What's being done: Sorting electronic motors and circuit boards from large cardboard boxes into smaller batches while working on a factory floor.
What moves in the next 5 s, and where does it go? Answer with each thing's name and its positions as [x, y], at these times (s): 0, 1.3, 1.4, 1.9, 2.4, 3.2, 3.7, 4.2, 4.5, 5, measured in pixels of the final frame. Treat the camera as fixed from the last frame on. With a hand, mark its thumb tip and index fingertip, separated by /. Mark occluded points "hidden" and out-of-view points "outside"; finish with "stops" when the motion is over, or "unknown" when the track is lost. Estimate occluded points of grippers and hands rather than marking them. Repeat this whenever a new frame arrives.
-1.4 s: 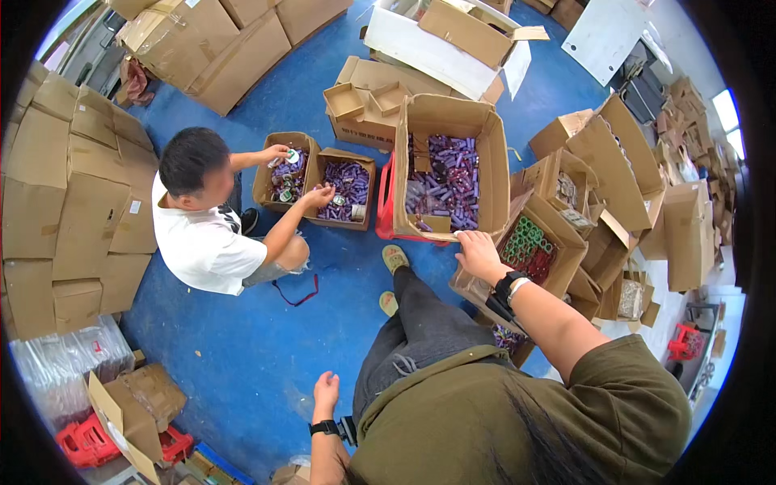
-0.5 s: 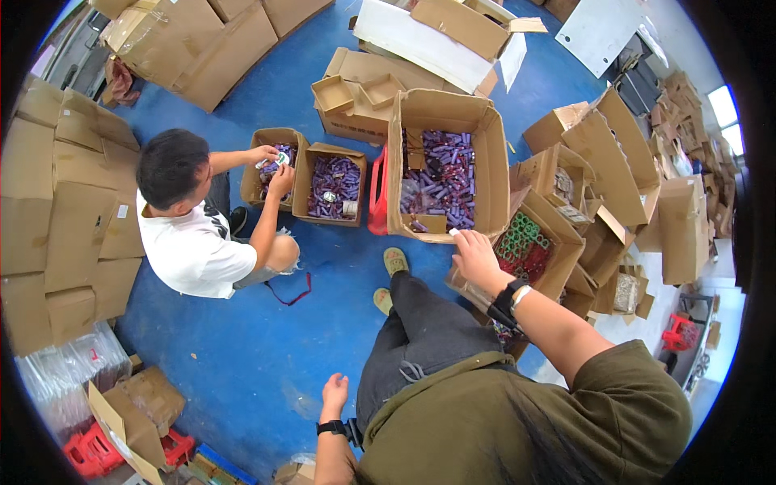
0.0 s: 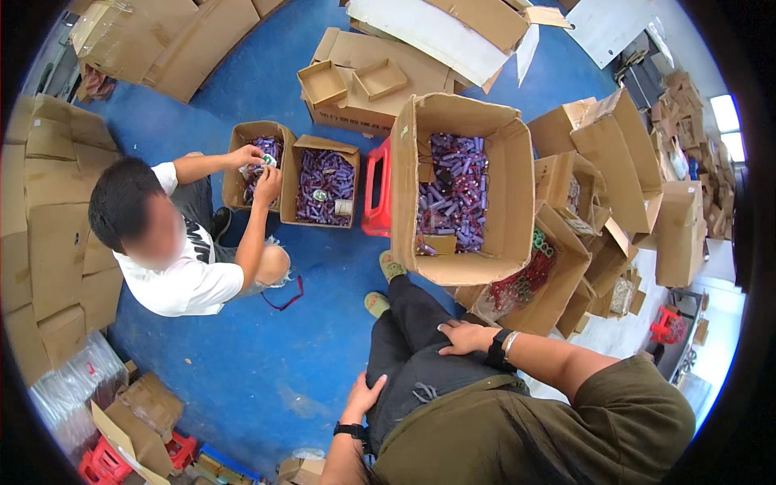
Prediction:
purple battery with red wire lead: hidden hidden hidden hidden hidden [298, 194] [308, 206] [318, 200] stops
left hand: [383, 378]/[365, 371] [314, 327]/[305, 321] [324, 307]/[318, 302] [326, 265]/[327, 265] [326, 271]/[322, 265] [315, 243]/[308, 235] [306, 209]/[307, 202] [320, 200]/[317, 194] stops
right hand: [441, 353]/[441, 327] [406, 342]/[413, 340] [398, 343]/[404, 341] [330, 238]/[333, 239] [312, 204]/[312, 203] [299, 179]/[306, 193] [323, 185]/[323, 203] [333, 202]/[333, 197] [330, 203]/[333, 194] [344, 193]/[342, 192]

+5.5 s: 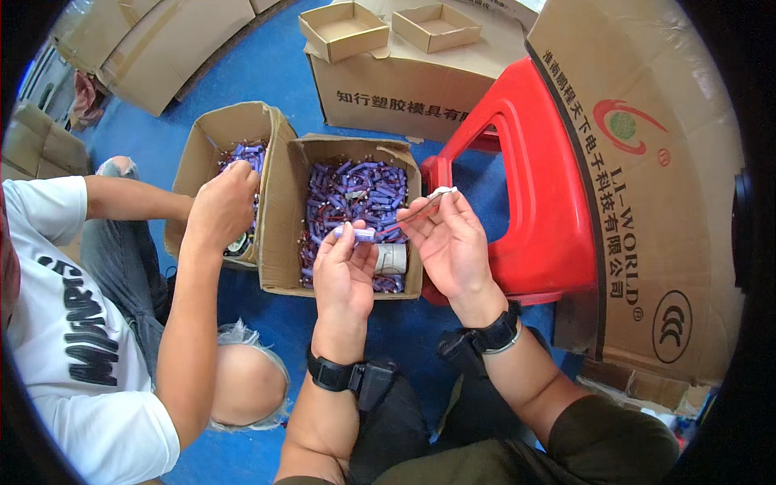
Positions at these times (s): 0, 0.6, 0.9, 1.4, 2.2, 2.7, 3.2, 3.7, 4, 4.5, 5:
purple battery with red wire lead: [355, 234] [413, 252] [411, 253] [389, 260] [382, 259] [384, 265] [388, 269] [377, 253] hidden hidden hidden
left hand: [348, 229]/[347, 228] [411, 250]/[406, 241] [421, 249]/[419, 240] [403, 251]/[385, 230] [398, 252]/[385, 231] [405, 256]/[388, 232] [408, 259]/[391, 236] [376, 273]/[361, 239] unknown
right hand: [449, 195]/[437, 196] [429, 211]/[410, 214] [418, 219]/[408, 222] [406, 234]/[399, 240] [395, 235]/[394, 235] [395, 240]/[396, 238] [394, 244]/[396, 244] [379, 260]/[382, 259] [400, 269]/[402, 263] [382, 284]/[383, 279] [457, 309]/[454, 308]

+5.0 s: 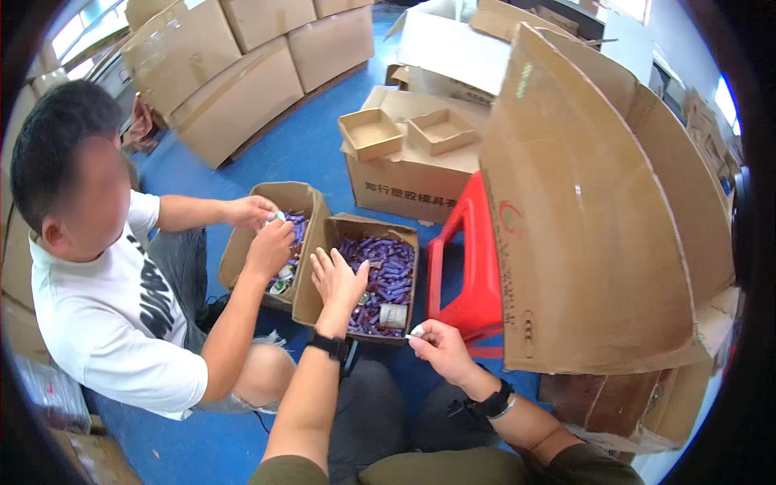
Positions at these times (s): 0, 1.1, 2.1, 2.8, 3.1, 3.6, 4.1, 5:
left hand: [362, 265]/[329, 250] [386, 323]/[380, 315] [397, 330]/[395, 325] [397, 331]/[394, 327] [399, 328]/[396, 325] [400, 337]/[400, 332] [401, 341]/[402, 327] [398, 332]/[395, 328]
right hand: [411, 340]/[411, 340] [401, 313]/[403, 313] [395, 312]/[397, 313] [395, 314]/[397, 315] [396, 312]/[398, 313] [394, 314]/[396, 315] [391, 314]/[393, 315] [403, 307]/[403, 306]

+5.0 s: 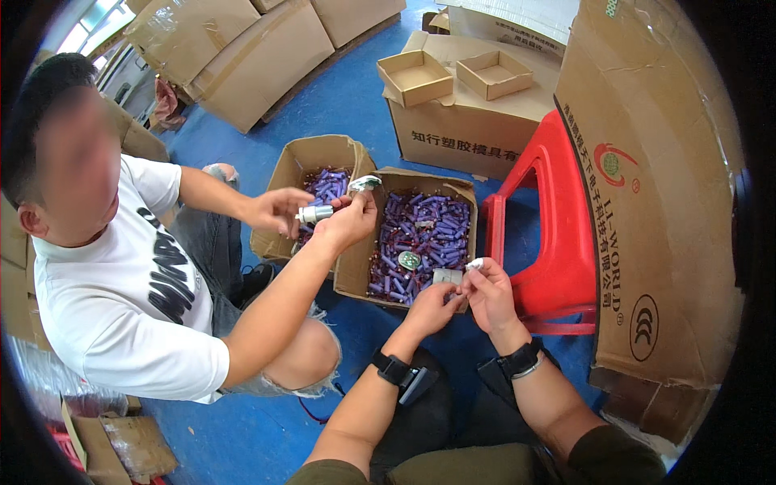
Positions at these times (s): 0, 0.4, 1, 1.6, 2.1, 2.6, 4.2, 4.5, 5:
purple battery with red wire lead: [453, 295] [454, 294] [447, 290] [448, 301] [449, 303] [449, 308] [456, 310] stops
right hand: [473, 271]/[473, 269] [485, 262]/[486, 260] [493, 256]/[490, 255] [489, 260]/[487, 260] [486, 262]/[485, 263] [486, 267]/[485, 268] [468, 275]/[468, 278] stops

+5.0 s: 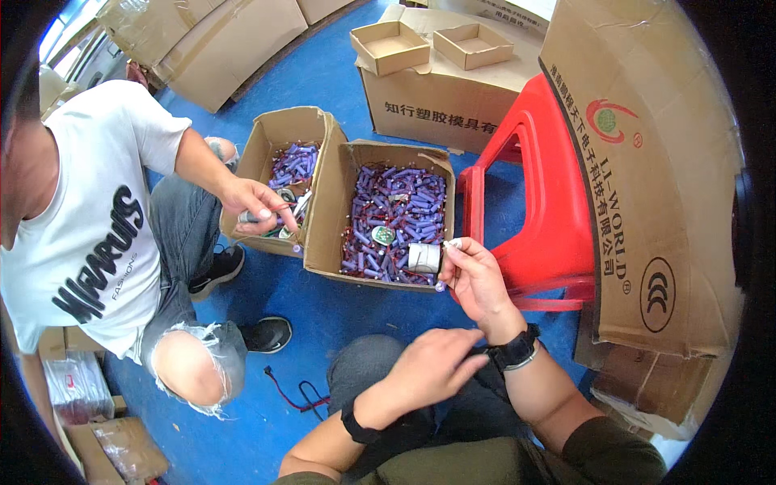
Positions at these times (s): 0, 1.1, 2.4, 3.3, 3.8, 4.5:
left hand: [485, 364]/[485, 337] [454, 320]/[442, 314] [430, 347]/[424, 327] [396, 380]/[378, 365] [330, 294]/[323, 285] [209, 484]/[207, 474]
right hand: [454, 248]/[452, 249] [450, 209]/[449, 209] [467, 344]/[466, 325] [441, 346]/[458, 290] unknown

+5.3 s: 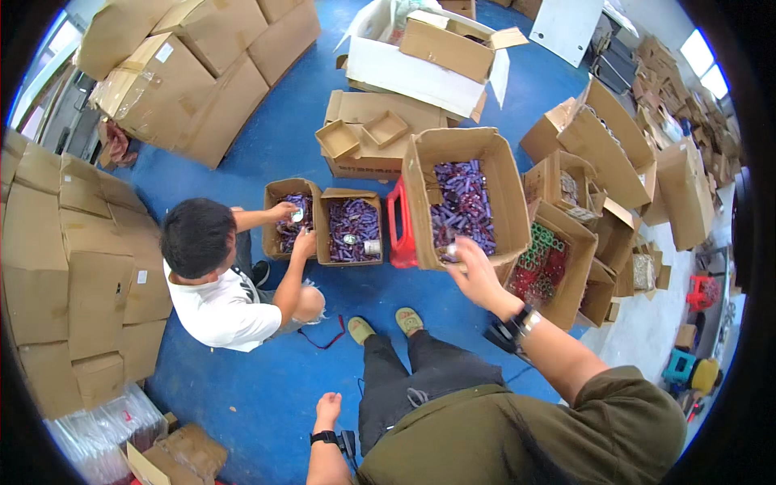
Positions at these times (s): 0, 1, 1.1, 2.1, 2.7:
left hand: [339, 392]/[334, 392] [344, 403]/[340, 402] [344, 403]/[340, 402] [356, 473]/[357, 474] [317, 459]/[316, 454]
right hand: [456, 268]/[460, 253] [485, 314]/[487, 310] [480, 311]/[482, 306] [416, 364]/[417, 353] [383, 352]/[380, 340]

